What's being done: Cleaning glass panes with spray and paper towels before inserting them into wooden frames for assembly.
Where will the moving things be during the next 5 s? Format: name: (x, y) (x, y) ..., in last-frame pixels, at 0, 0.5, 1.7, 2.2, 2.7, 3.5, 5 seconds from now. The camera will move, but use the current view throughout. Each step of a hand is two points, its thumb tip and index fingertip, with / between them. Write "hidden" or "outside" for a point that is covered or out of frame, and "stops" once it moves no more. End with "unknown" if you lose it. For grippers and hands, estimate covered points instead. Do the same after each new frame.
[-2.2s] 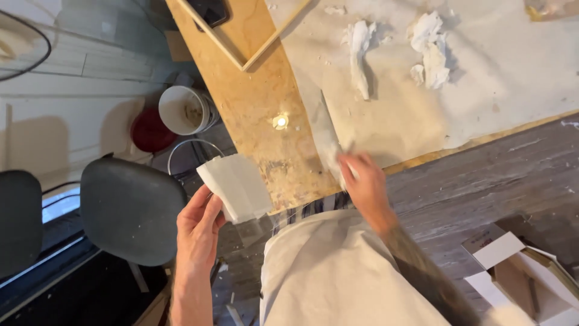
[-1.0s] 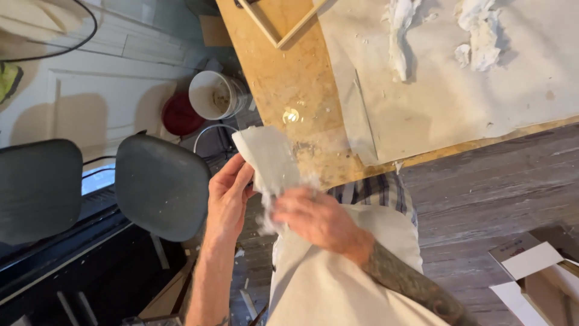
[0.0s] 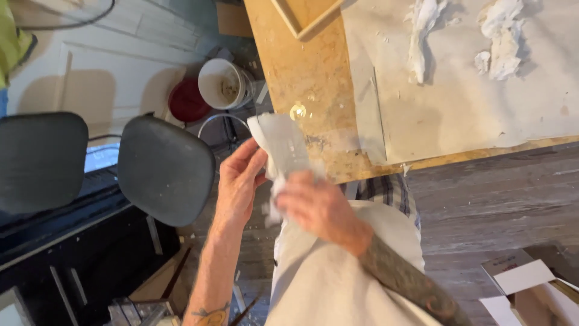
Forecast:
clear glass pane: (323, 129) (323, 129) (323, 132) (323, 128) (324, 131) (326, 137) (345, 143)
folded white paper towel: (279, 145) (278, 144) (281, 146) (274, 149) (278, 148) (278, 147) (313, 145)
large crumpled paper towel: (276, 199) (352, 146) (299, 87) (243, 94) (258, 97) (467, 103) (467, 103)
blue spray bottle: hidden hidden hidden hidden hidden outside (527, 165)
left hand: (263, 149)/(267, 131) (262, 148)/(265, 131) (271, 151)/(269, 127) (271, 147)/(271, 123) (263, 156)/(261, 157) (258, 145)/(255, 130) (230, 143)/(294, 123)
right hand: (292, 193)/(287, 196) (352, 159)/(345, 154) (314, 106)/(307, 90) (283, 109)/(272, 86) (308, 129)/(289, 108) outside (503, 188)/(512, 185)

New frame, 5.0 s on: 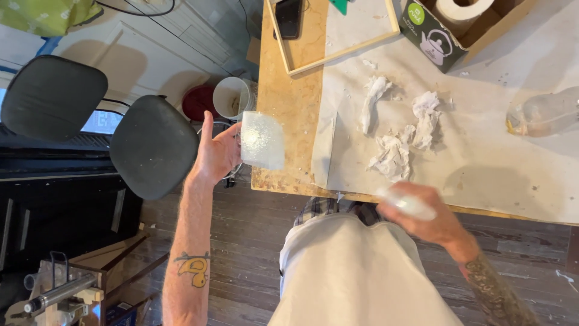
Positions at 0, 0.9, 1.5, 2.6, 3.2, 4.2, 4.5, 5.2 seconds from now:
clear glass pane: (286, 148) (292, 142) (278, 135) (277, 128) (275, 130) (281, 131) stops
folded white paper towel: (262, 140) (266, 139) (257, 139) (254, 135) (253, 135) (254, 134) (249, 129) (250, 130)
small crumpled paper towel: (426, 118) (426, 118) (426, 108) (338, 114) (339, 116) (294, 112) (259, 120) (259, 150)
blue spray bottle: (409, 206) (554, 174) (481, 152) stops
left hand: (201, 113)/(256, 122) (213, 111)/(256, 120) (212, 113)/(254, 123) (210, 112)/(251, 124) (210, 113)/(252, 122) (199, 107)/(252, 119) stops
right hand: (378, 209)/(386, 209) (570, 152)/outside (415, 106)/(425, 90) (332, 119)/(336, 110) (332, 120)/(338, 114) (289, 121)/(292, 113) (256, 128)/(257, 118) (258, 148)/(261, 137)

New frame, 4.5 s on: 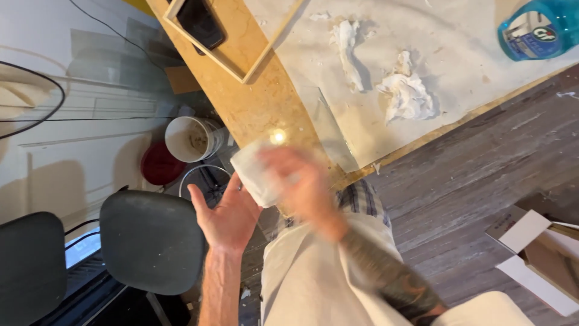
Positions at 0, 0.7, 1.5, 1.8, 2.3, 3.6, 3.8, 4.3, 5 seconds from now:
large crumpled paper towel: (407, 97) (407, 97) (407, 97) (407, 97) (407, 97) (407, 97) (407, 97) (395, 88) (221, 134)
small crumpled paper towel: (264, 158) (287, 189) (354, 148) (235, 255) (278, 173) (145, 169) (229, 130) (377, 26) (377, 26)
left hand: (188, 191)/(244, 166) (187, 186)/(247, 161) (184, 187)/(245, 161) (188, 181)/(251, 164) (184, 186)/(246, 169) (184, 184)/(246, 161) (187, 185)/(248, 162) (191, 184)/(254, 159) (183, 197)/(243, 164)
right hand: (267, 169)/(261, 159) (283, 188)/(279, 175) (354, 158)/(353, 148) (265, 249)/(252, 239) (290, 183)/(285, 168) (201, 168)/(187, 153) (256, 136)/(249, 123) (391, 96)/(405, 72) (253, 135)/(243, 123)

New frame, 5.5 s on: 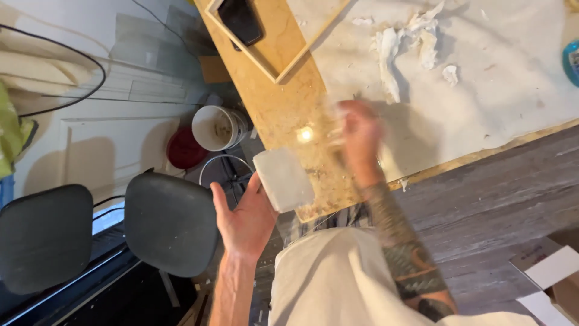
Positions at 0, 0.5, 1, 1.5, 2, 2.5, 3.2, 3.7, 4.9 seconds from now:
folded white paper towel: (284, 179) (274, 189) (287, 175) (279, 186) (287, 172) (276, 179) (286, 156) (284, 173) (278, 174)
large crumpled paper towel: (336, 124) (232, 134) (355, 102) (249, 142) (349, 123) (256, 130) (238, 171) (372, 129) (299, 179)
left hand: (210, 186)/(270, 160) (210, 183)/(272, 157) (208, 183)/(271, 159) (212, 181)/(273, 159) (208, 180)/(270, 157) (210, 181)/(270, 157) (202, 177)/(268, 156) (194, 181)/(267, 158) (207, 174)/(265, 155)
right hand: (329, 119)/(321, 108) (270, 140)/(260, 131) (338, 119)/(330, 109) (287, 148)/(280, 136) (338, 132)/(327, 125) (293, 141)/(283, 129) (290, 174)/(272, 169) (353, 156)/(347, 144) (309, 185)/(299, 179)

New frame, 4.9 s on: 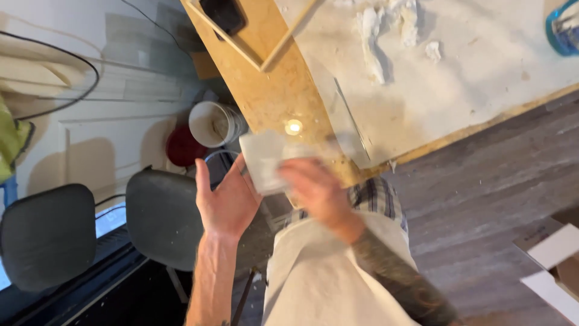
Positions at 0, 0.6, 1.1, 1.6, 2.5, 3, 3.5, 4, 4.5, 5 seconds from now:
clear glass pane: (304, 142) (297, 149) (295, 149) (296, 149) stops
folded white paper towel: (267, 161) (257, 175) (253, 173) (254, 173) (252, 169) (250, 173) (255, 173) (251, 173) (252, 175) (253, 167)
large crumpled paper towel: (288, 165) (341, 123) (269, 213) (289, 169) (322, 153) (285, 181) (313, 178) (351, 150) (352, 147) (313, 146)
left hand: (196, 164)/(254, 143) (237, 174)/(242, 158) (236, 172)/(242, 160) (237, 169)/(244, 157) (235, 169)/(240, 158) (234, 172)/(238, 162) (234, 173)/(237, 162) (234, 174)/(235, 161) (235, 173)/(236, 161) (236, 170)/(239, 156)
right hand: (300, 171)/(289, 165) (333, 143)/(326, 134) (287, 206)/(290, 206) (302, 188)/(296, 179) (319, 165)/(313, 169) (311, 195)/(303, 189) (333, 179)/(326, 172) (355, 146)/(350, 143) (355, 148)/(351, 142) (292, 169)/(284, 169)

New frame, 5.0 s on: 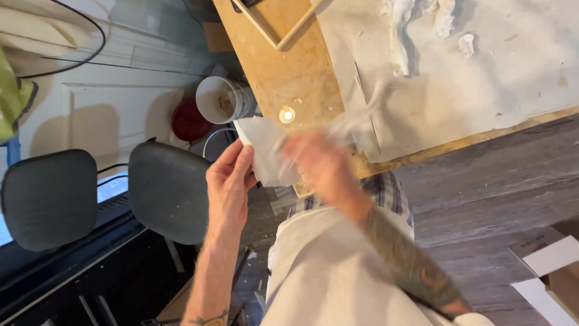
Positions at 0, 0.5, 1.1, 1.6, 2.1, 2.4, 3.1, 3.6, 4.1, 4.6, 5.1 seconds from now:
large crumpled paper towel: (330, 134) (337, 144) (341, 155) (295, 187) (325, 145) (337, 138) (312, 167) (360, 70) (285, 83) (337, 104) (500, 100)
right hand: (306, 156)/(297, 155) (302, 172)/(295, 168) (335, 179)/(332, 169) (283, 206)/(283, 203) (303, 173)/(299, 165) (308, 173)/(303, 169) (306, 183)/(302, 174) (358, 88)/(356, 81) (294, 106)/(283, 97) (330, 117)/(325, 106) (504, 95)/(515, 80)

